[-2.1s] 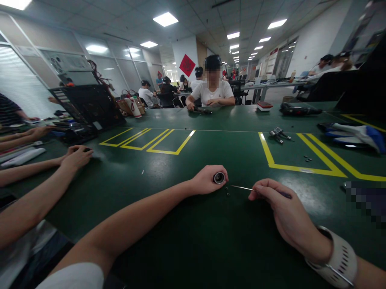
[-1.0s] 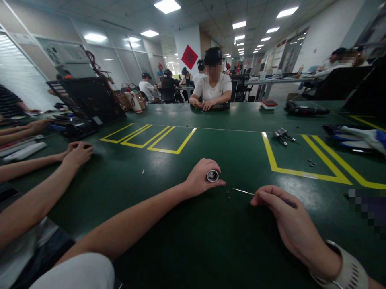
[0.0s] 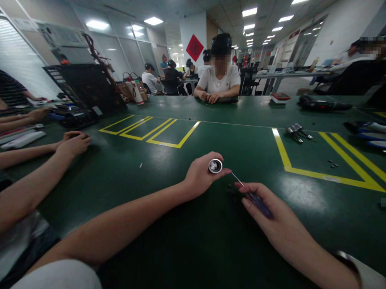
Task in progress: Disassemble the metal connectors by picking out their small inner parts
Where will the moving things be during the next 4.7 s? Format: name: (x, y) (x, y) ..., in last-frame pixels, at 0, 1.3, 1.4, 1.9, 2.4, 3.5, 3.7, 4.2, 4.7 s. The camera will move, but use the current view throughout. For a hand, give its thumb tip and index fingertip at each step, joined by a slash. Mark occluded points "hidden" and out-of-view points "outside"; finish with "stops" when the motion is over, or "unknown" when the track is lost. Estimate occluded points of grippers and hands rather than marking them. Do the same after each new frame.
purple-handled screwdriver: (252, 195) (302, 231) (310, 235) (307, 212) (331, 240) (285, 268) (283, 266) (284, 266) (306, 226)
metal connector with black stem: (215, 166) (237, 183) (238, 185) (242, 190) (240, 190) (239, 196) (240, 197) (239, 198) (238, 189)
tiny metal nut: hidden (247, 213) (254, 216) (261, 221) (249, 198) hidden hidden hidden hidden
left hand: (231, 173)/(222, 164) (243, 199)/(247, 178) (243, 199)/(247, 178) (245, 202)/(248, 181) (243, 201)/(245, 182) (244, 198)/(244, 189) (244, 199)/(244, 189) (245, 198)/(245, 190) (241, 196)/(242, 181)
right hand: (244, 200)/(238, 194) (280, 219)/(285, 246) (281, 224)/(290, 251) (291, 192)/(294, 213) (312, 227)/(297, 233) (283, 250)/(261, 252) (281, 250)/(261, 255) (287, 253)/(268, 264) (288, 212)/(284, 233)

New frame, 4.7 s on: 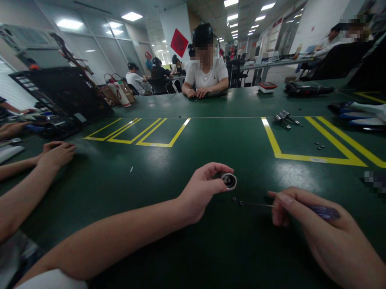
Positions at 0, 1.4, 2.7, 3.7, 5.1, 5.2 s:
purple-handled screwdriver: (294, 209) (285, 233) (285, 211) (289, 226) (273, 230) (274, 231)
metal connector with black stem: (228, 181) (234, 188) (227, 175) (234, 182) (230, 187) (229, 183)
tiny metal nut: (234, 198) (234, 198) (233, 200) (236, 183) hidden hidden
left hand: (231, 187)/(232, 173) (239, 193)/(241, 177) (232, 183)/(227, 167) (236, 188)/(239, 173) (233, 187)/(239, 178) (227, 179)/(234, 172)
right hand: (277, 197)/(275, 218) (271, 235)/(257, 220) (265, 201)/(263, 220) (271, 231)/(260, 211) (266, 232)/(249, 221) (264, 231)/(247, 219)

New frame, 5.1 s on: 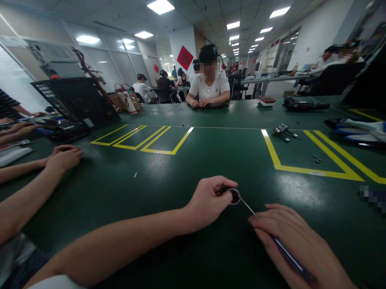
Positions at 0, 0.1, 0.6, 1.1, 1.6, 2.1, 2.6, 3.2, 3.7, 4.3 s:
purple-handled screwdriver: (273, 238) (274, 239) (254, 230) (309, 159) (296, 155) (286, 153) (277, 151) (266, 179) (267, 182) (274, 178)
metal connector with black stem: (233, 196) (231, 192) (208, 159) (209, 159) (209, 160) (209, 159) (207, 158) (208, 159) (209, 161) (230, 157)
metal connector with black stem: (280, 132) (280, 132) (280, 132) (280, 132) (280, 132) (279, 133) (260, 151) (248, 195) (251, 196) (249, 192)
left hand: (235, 195)/(241, 188) (230, 188)/(236, 182) (211, 161)/(212, 153) (215, 162)/(215, 152) (214, 163)/(215, 154) (215, 163)/(214, 154) (210, 160)/(214, 154) (211, 161)/(214, 154) (214, 163)/(215, 155) (238, 160)/(238, 152)
right hand: (267, 240)/(251, 229) (265, 239)/(249, 227) (253, 239)/(237, 226) (296, 156)/(303, 148) (283, 138)/(289, 136) (281, 141)/(286, 138) (271, 157)/(269, 157) (266, 189)/(261, 192) (267, 191)/(261, 193) (270, 187)/(258, 181)

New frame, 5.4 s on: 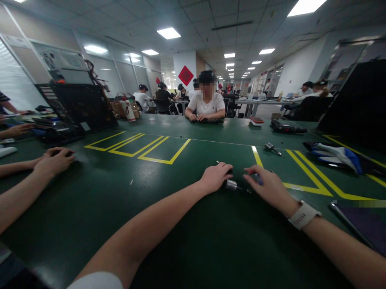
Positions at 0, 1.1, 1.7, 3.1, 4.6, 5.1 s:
purple-handled screwdriver: (256, 177) (282, 176) (240, 217) (250, 212) (246, 212) (247, 211)
metal connector with black stem: (226, 173) (211, 189) (211, 195) (212, 201) (211, 198) (209, 195)
metal connector with black stem: (234, 186) (269, 178) (272, 184) stops
left hand: (232, 176)/(232, 168) (221, 200)/(214, 186) (220, 201)/(215, 197) (215, 203)/(216, 202) (217, 203)/(216, 201) (220, 200)/(215, 199)
right hand: (247, 179)/(247, 177) (273, 176)/(268, 173) (235, 218)/(231, 221) (240, 205)/(236, 213) (240, 205)/(235, 211) (244, 201)/(239, 208)

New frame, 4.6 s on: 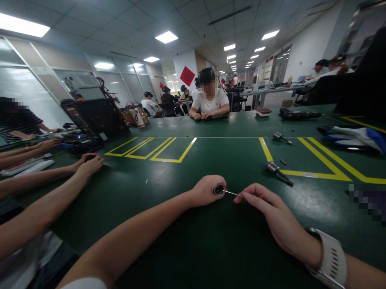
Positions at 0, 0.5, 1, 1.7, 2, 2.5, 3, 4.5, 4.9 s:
metal connector with black stem: (218, 189) (215, 187) (214, 185) (216, 190) (217, 189) (216, 189) (216, 188) (210, 182) (208, 181)
left hand: (225, 194)/(223, 192) (227, 191)/(222, 190) (228, 189)/(219, 188) (227, 194)/(223, 193) (226, 193)/(222, 193) (228, 194)/(223, 192) (228, 192)/(222, 191) (229, 189)/(218, 186) (228, 186)/(217, 185)
right hand: (245, 192)/(241, 199) (248, 189)/(244, 196) (243, 199)/(237, 201) (242, 191)/(237, 195) (241, 193)/(237, 197) (243, 190)/(239, 195) (243, 192)/(239, 196) (239, 200)/(234, 200) (247, 199)/(237, 200)

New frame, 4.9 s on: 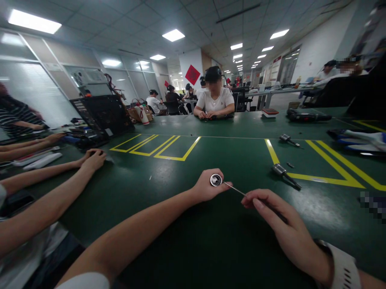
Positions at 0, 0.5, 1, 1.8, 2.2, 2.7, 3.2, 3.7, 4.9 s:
purple-handled screwdriver: (256, 202) (251, 195) (248, 197) (322, 154) (322, 151) (271, 166) (251, 207) (283, 198) (268, 157)
metal connector with black stem: (216, 180) (227, 189) (239, 202) (307, 158) (304, 159) (308, 159) stops
metal connector with black stem: (283, 173) (283, 173) (283, 173) (283, 173) (284, 173) (227, 170) (219, 171) (227, 181) (224, 178)
left hand: (233, 186)/(222, 184) (237, 199)/(233, 192) (239, 213)/(244, 199) (274, 178)/(270, 160) (283, 177)/(286, 169) (233, 175)/(228, 167) (225, 178)/(222, 164) (234, 192)/(230, 175) (231, 186)/(226, 173)
right hand: (254, 200)/(243, 201) (240, 205)/(239, 196) (242, 208)/(237, 200) (308, 157)/(315, 152) (311, 152)/(313, 147) (265, 169)/(263, 165) (246, 212)/(240, 209) (272, 186)/(269, 201) (261, 161)/(262, 164)

